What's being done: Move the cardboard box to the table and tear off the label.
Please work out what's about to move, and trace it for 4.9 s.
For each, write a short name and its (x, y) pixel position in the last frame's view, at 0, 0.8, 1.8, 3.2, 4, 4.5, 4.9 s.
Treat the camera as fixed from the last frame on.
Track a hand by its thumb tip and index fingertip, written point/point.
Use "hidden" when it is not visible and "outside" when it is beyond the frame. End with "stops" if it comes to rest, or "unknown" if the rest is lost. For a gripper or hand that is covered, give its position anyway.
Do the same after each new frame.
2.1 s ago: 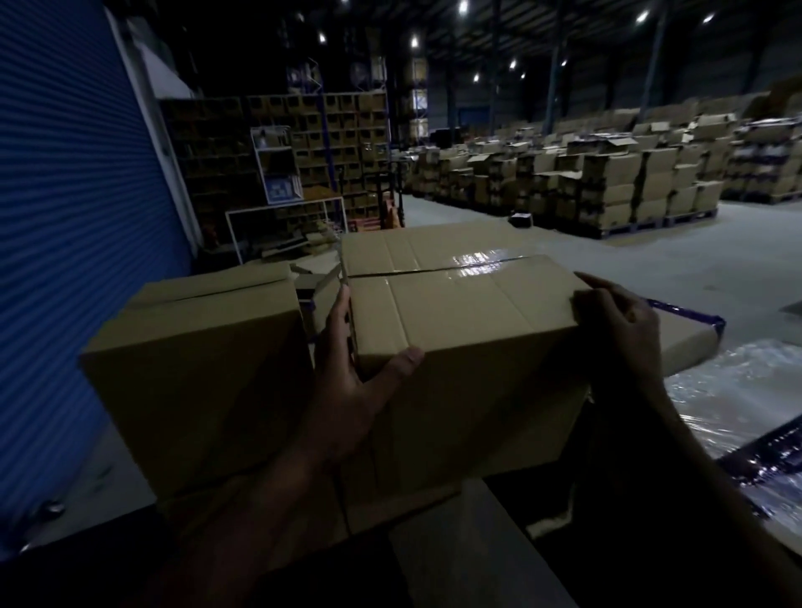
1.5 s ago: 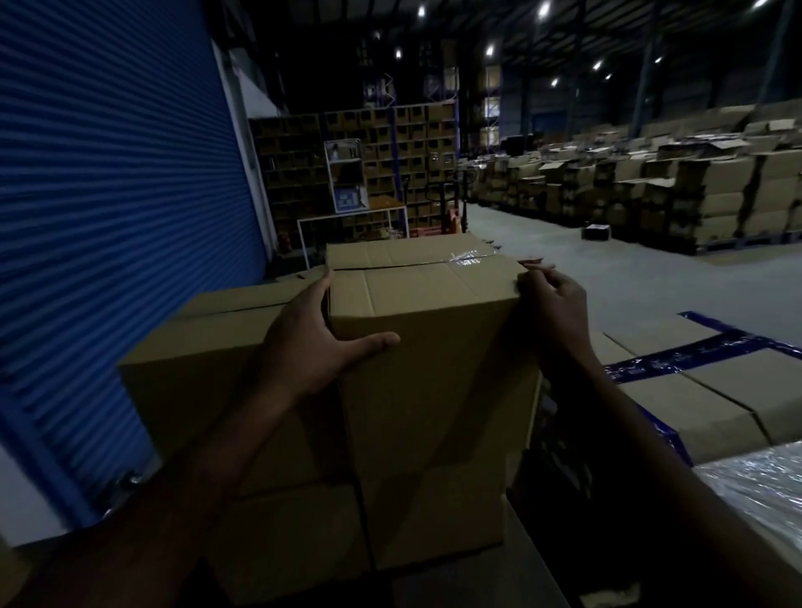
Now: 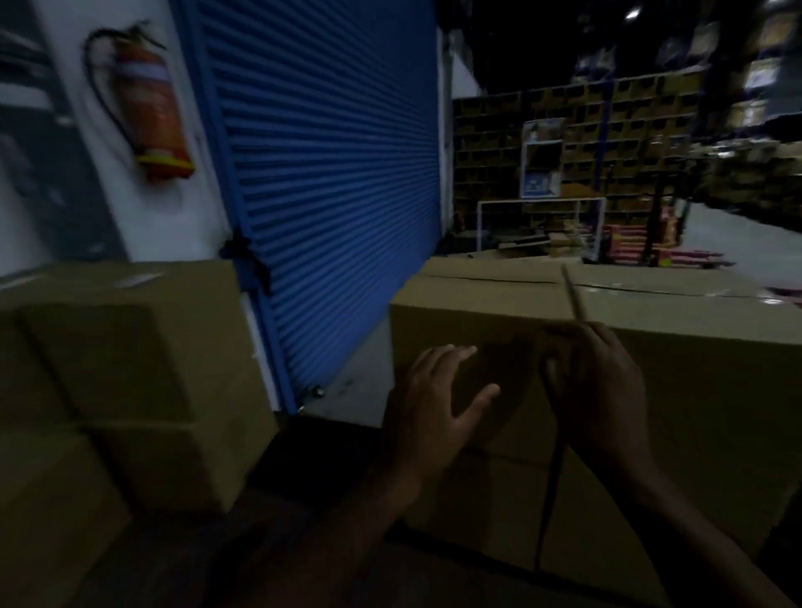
small taped cardboard box: (44, 520) (44, 520) (77, 545) outside outside outside outside
left hand: (496, 381)/(475, 347) (48, 428)/(41, 414) outside outside/(381, 607) outside outside outside
right hand: (545, 362)/(546, 329) (108, 418)/(123, 398) outside outside outside outside outside

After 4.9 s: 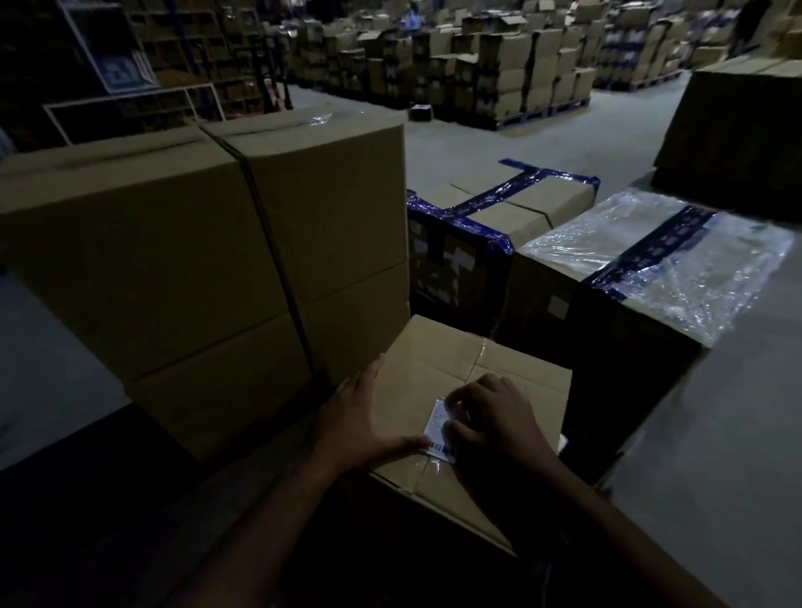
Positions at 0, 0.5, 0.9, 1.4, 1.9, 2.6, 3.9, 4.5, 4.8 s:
small taped cardboard box: (466, 420) (463, 427) (461, 426) (464, 432) stops
white barcode label: (441, 430) (439, 432) (438, 433) (434, 424) (430, 419) stops
left hand: (430, 440)/(381, 349) (427, 444)/(388, 350) (424, 440)/(389, 346) (416, 419)/(403, 334) (441, 433)/(382, 370) (432, 439)/(396, 352) (424, 437)/(398, 349) stops
right hand: (447, 423)/(448, 402) (447, 424)/(452, 416) (445, 423)/(444, 407) (447, 433)/(458, 405) (439, 420)/(449, 401) (442, 419)/(451, 400) (444, 403)/(447, 392) (446, 385)/(448, 383) (452, 380)/(453, 383)

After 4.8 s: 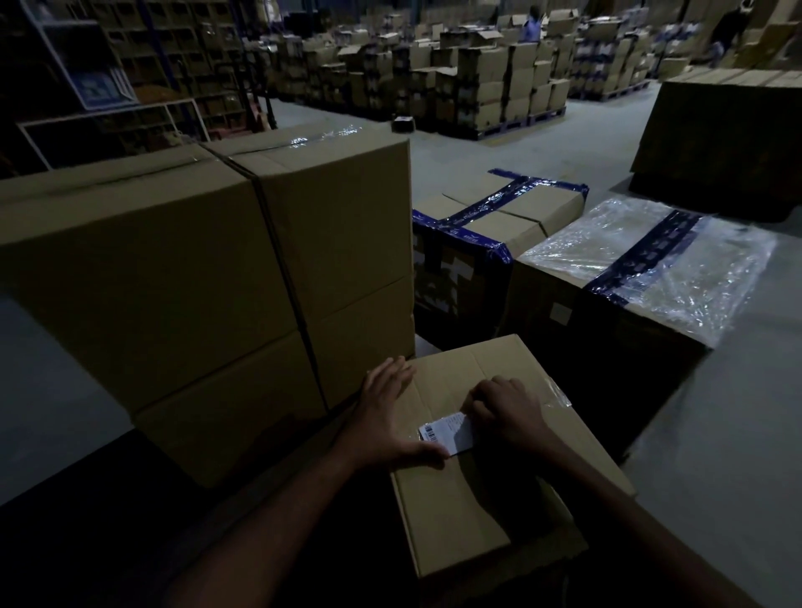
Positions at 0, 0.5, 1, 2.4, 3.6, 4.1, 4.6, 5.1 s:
small taped cardboard box: (491, 451) (492, 452) (493, 452) (495, 453) (473, 459) (476, 463) (470, 457) (455, 454)
white barcode label: (447, 434) (444, 436) (444, 437) (441, 440) (472, 468) (469, 470) (472, 466) (461, 441)
left hand: (448, 453)/(413, 363) (447, 449)/(412, 365) (448, 446)/(412, 362) (412, 394)/(407, 361) (455, 446)/(379, 371) (465, 446)/(398, 379) (428, 437)/(386, 383) (441, 467)/(394, 406)
right hand: (470, 395)/(470, 397) (461, 401)/(461, 398) (461, 400)/(456, 400) (446, 413)/(434, 403) (483, 441)/(483, 432) (479, 451)/(487, 438) (501, 480)/(502, 461) (476, 432)/(478, 420)

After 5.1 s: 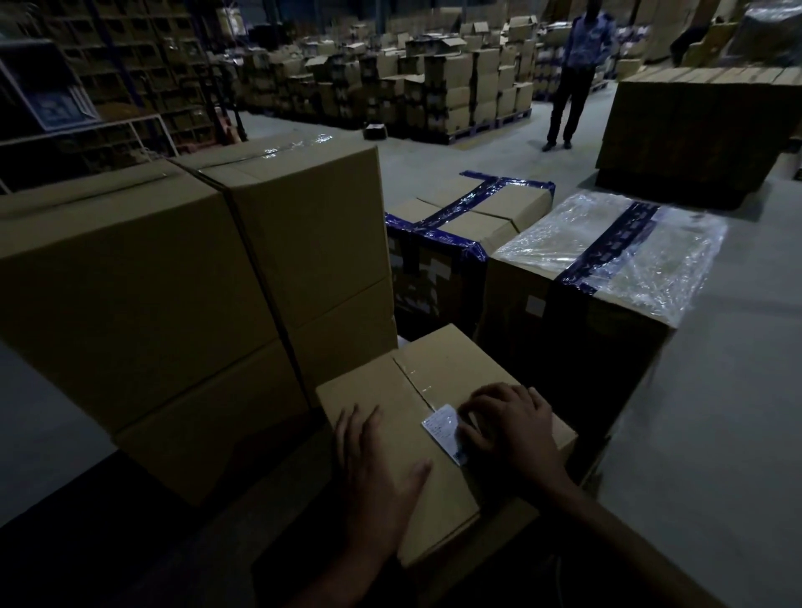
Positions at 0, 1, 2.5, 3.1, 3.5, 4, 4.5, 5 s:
small taped cardboard box: (441, 445) (444, 445) (424, 460) (423, 459) (425, 460) (418, 452) (416, 455) (412, 455)
white barcode label: (446, 432) (455, 434) (446, 430) (447, 432) (448, 433) (433, 429) (427, 430) (425, 431)
left hand: (428, 459)/(379, 404) (436, 415)/(385, 369) (425, 421)/(351, 366) (426, 420)/(353, 367) (426, 420)/(353, 365) (394, 416)/(326, 381) (394, 416)/(329, 378) (393, 416)/(333, 380)
right hand: (459, 422)/(461, 411) (476, 400)/(470, 411) (478, 417)/(480, 418) (477, 422)/(482, 421) (486, 423)/(488, 423) (466, 408)/(458, 406) (453, 412)/(462, 412) (453, 403)/(470, 411)

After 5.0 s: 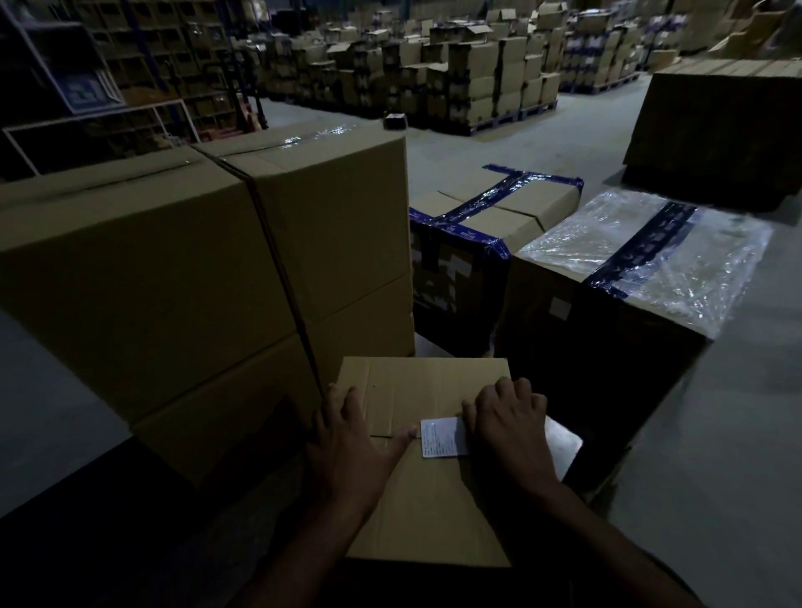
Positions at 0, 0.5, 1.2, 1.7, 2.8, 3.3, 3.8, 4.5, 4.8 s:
white barcode label: (445, 438) (445, 436) (447, 439) (450, 439) (551, 439) outside outside hidden hidden
left hand: (413, 422)/(351, 380) (414, 421)/(351, 380) (417, 424)/(354, 381) (382, 409)/(355, 381) (392, 415)/(380, 386) (714, 605)/(706, 566) outside/(677, 599) (710, 510)/(699, 469) (569, 441)/(551, 408)
right hand: (475, 411)/(491, 419) (473, 409)/(489, 418) (467, 401)/(477, 406) (450, 413)/(469, 422) (571, 444)/(568, 447) outside outside (661, 502)/(650, 491) (559, 440)/(558, 436)

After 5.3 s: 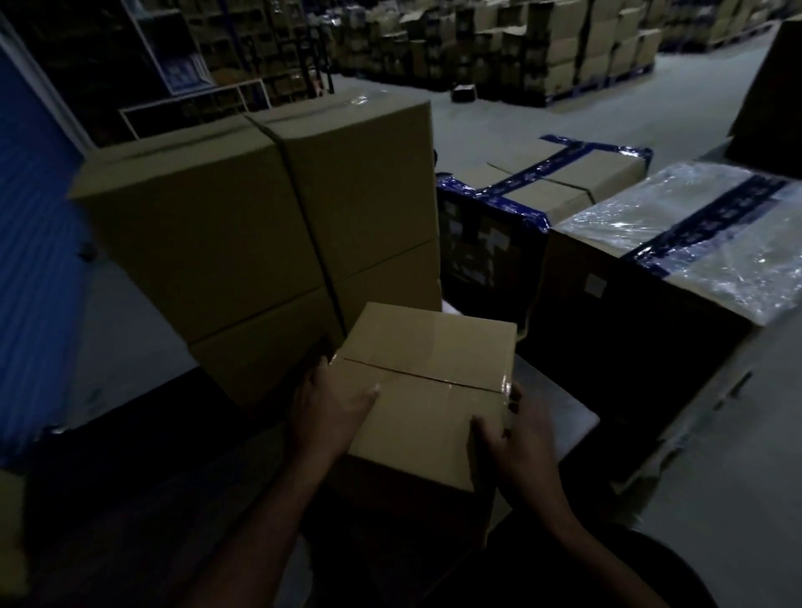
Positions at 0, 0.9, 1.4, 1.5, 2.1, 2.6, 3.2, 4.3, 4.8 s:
small taped cardboard box: (420, 407) (90, 539) (49, 539) (63, 521) (102, 395) (95, 382) (91, 397) (91, 397) hidden
left hand: (378, 385)/(326, 358) outside outside outside (73, 451)/(61, 415) (61, 420)/(44, 392) outside unknown
right hand: (474, 414)/(497, 387) (154, 518)/(195, 445) (105, 594)/(102, 552) (115, 568)/(112, 521) (152, 408)/(143, 378) (133, 413)/(133, 385) outside outside unknown

